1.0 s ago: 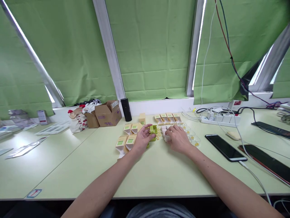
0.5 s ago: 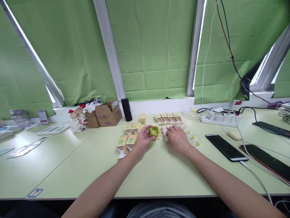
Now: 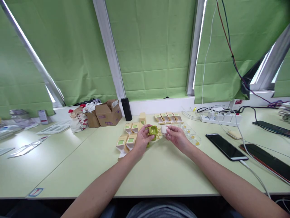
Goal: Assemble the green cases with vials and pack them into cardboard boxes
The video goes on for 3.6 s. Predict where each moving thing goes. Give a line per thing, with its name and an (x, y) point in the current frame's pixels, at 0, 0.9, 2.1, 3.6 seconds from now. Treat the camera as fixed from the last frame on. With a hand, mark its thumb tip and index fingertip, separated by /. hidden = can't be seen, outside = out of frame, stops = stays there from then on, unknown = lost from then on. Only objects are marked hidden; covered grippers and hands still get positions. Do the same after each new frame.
left hand: (157, 136)/(151, 127) (157, 138)/(153, 128) (159, 140)/(157, 130) (161, 138)/(158, 130)
right hand: (166, 130)/(164, 129) (163, 134)/(164, 129) (161, 134)/(162, 133) (160, 132)/(161, 135)

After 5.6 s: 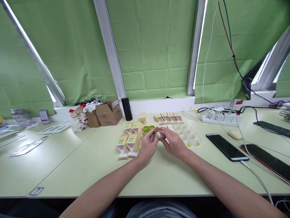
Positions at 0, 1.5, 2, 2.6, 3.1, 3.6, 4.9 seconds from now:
small white vial: (160, 135) (159, 135) (159, 134) (159, 133) (161, 130) (162, 129) (160, 132)
right hand: (160, 137)/(156, 131) (162, 138)/(157, 132) (161, 137)/(157, 132) (162, 138)/(158, 129) (162, 135)/(162, 128) (163, 130)/(163, 128) (164, 129)/(163, 136)

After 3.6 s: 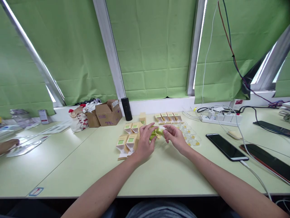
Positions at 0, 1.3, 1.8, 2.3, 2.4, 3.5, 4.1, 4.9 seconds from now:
green plastic case with loop: (159, 132) (157, 129) (153, 127) (153, 127) (154, 127) (150, 125) stops
small white vial: (162, 129) (160, 132) (156, 129) (156, 129) (156, 129) (153, 127) stops
clear plastic cover with yellow sticker: hidden hidden (182, 140) (181, 141) (170, 144) (163, 127) (162, 130) (161, 133)
left hand: (155, 136)/(158, 128) (159, 131)/(157, 133) (152, 128)/(154, 134) unknown
right hand: (163, 130)/(163, 128) (164, 129)/(163, 136) (176, 126)/(175, 129) (187, 143)/(185, 146) (175, 145)/(174, 147) (167, 128)/(164, 124) (166, 130)/(167, 127) (159, 138)/(162, 128)

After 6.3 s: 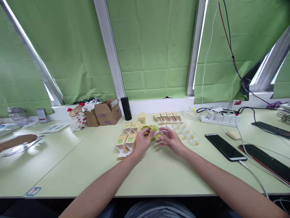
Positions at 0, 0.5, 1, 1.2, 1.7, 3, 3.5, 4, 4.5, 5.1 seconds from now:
green plastic case with loop: (155, 129) (156, 130) (157, 132) (157, 132) (158, 131) (162, 130) (162, 129) (159, 131) (157, 132) (159, 139)
clear plastic cover with yellow sticker: (159, 136) (159, 136) (158, 137) (158, 137) (159, 135) (162, 130) (162, 129) (160, 133) (160, 133) (160, 142)
left hand: (155, 130)/(153, 129) (156, 131)/(155, 131) (158, 133)/(157, 131) (158, 133)/(157, 132) (159, 134)/(156, 129) (159, 137)/(158, 128) (158, 136)/(157, 128) (161, 136)/(155, 127) (162, 138)/(157, 128) (162, 145)/(160, 136)
right hand: (159, 137)/(160, 131) (159, 138)/(160, 131) (159, 139)/(161, 132) (158, 140)/(160, 130) (160, 136)/(162, 128) (166, 131)/(163, 126) (166, 131)/(164, 127) (163, 134)/(165, 125) (163, 135)/(165, 125) (170, 130)/(171, 124)

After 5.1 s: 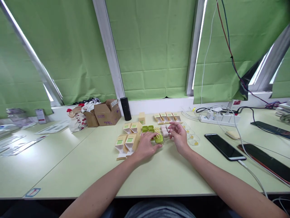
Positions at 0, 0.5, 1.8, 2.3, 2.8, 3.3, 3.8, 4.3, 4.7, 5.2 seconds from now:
green plastic case with loop: (159, 139) (160, 143) stops
clear plastic cover with yellow sticker: (159, 142) (160, 147) stops
small tan cardboard box with green label: (157, 117) (157, 117) (157, 117) (157, 118) (156, 110) (165, 119) (167, 119) (162, 132) (160, 137) (157, 136)
left hand: (161, 145)/(159, 136) (163, 150)/(161, 142) (157, 129)/(160, 127) (156, 129)/(160, 125) (151, 124)/(157, 114) (149, 143)/(157, 139) (156, 132)/(153, 121) (150, 132)/(154, 125) (149, 135)/(154, 134) (154, 136)/(152, 129)
right hand: (170, 130)/(170, 124) (169, 130)/(170, 124) (168, 128)/(168, 128) (168, 129)/(168, 128) (168, 127)/(168, 126) (168, 121)/(166, 121) (168, 125)/(165, 122) (167, 131)/(165, 120) (168, 131)/(165, 124) (167, 131)/(165, 124)

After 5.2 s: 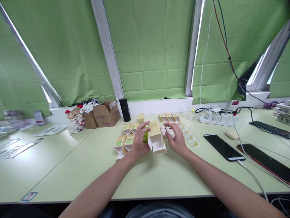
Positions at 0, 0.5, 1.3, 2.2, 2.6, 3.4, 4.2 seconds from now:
small tan cardboard box with green label: (156, 138) (151, 123) (154, 129) (155, 130) stops
left hand: (154, 137)/(151, 131) (152, 133)/(146, 123) (151, 129)/(148, 126) (154, 138)/(153, 127) (154, 137)/(153, 127) stops
right hand: (166, 132)/(164, 125) (167, 132)/(164, 125) (163, 135)/(158, 128) (162, 135)/(158, 127) (162, 135)/(158, 128) stops

